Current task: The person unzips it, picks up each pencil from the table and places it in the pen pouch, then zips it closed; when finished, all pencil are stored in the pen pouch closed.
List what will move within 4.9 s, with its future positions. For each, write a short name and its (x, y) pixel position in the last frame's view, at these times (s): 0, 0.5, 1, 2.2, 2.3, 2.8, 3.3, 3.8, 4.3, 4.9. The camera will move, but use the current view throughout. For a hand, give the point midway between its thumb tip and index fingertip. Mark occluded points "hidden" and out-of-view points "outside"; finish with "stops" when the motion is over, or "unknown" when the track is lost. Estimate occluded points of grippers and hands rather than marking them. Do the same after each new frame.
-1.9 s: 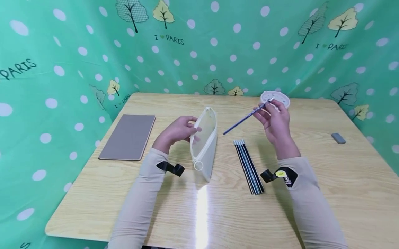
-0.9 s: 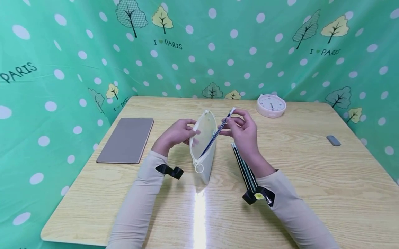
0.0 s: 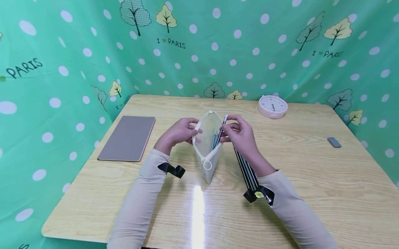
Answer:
black pencil: (251, 168) (251, 168) (251, 168) (255, 149) (254, 142) (235, 122) (228, 124) (220, 132) (218, 135) (217, 136)
right hand: (221, 122) (224, 122) (244, 145) (254, 129) (257, 122) (251, 104) (239, 108) (225, 117) (220, 122) (217, 125)

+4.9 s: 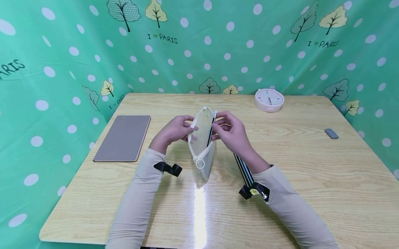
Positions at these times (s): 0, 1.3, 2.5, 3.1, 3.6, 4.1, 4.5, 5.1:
dark blue pencil: (245, 166) (245, 166) (245, 155) (234, 126) (230, 117) (218, 122) (212, 130) (210, 131)
right hand: (211, 122) (230, 117) (237, 134) (244, 102) (249, 100) (235, 105) (223, 111) (213, 119)

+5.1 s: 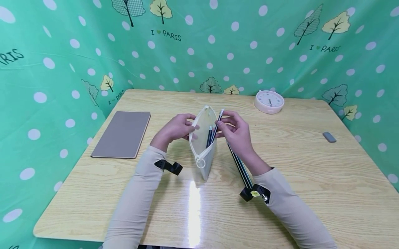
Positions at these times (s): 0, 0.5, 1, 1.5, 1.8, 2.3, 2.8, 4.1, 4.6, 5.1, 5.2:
light blue pencil: (241, 165) (241, 165) (241, 165) (241, 165) (241, 165) (241, 165) (241, 165) (233, 132) (236, 125) (229, 119) (226, 121)
right hand: (217, 118) (216, 119) (215, 121) (215, 121) (221, 117) (231, 134) (233, 149) (238, 108) (244, 99) (242, 100) (239, 102)

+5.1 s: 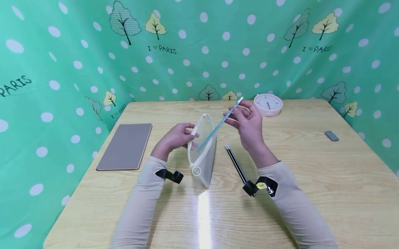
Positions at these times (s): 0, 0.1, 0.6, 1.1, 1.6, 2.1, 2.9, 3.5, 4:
light blue pencil: (220, 124) (218, 126) (213, 134) (210, 136) (210, 137) (209, 137) hidden hidden hidden
right hand: (233, 105) (230, 107) (215, 117) (209, 123) (207, 127) (206, 128) (221, 121) (228, 149) (228, 153)

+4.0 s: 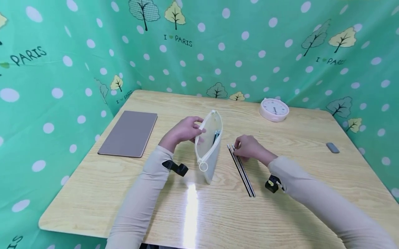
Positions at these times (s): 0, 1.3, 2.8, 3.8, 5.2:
dark blue pencil: (243, 170) (246, 120) (222, 132) (217, 134) hidden
right hand: (235, 152) (265, 103) (225, 119) (219, 122) (231, 154)

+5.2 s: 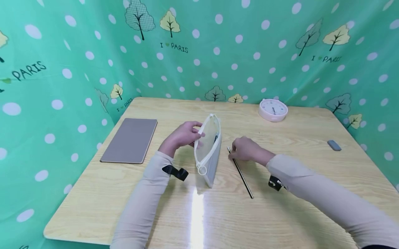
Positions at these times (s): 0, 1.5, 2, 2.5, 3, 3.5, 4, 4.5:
black pencil: (240, 172) (230, 129) (226, 133) (222, 136) (220, 137) (219, 137) (217, 140) hidden
right hand: (230, 156) (242, 112) (231, 118) (222, 125) (217, 129) (218, 129) (219, 128) (203, 161)

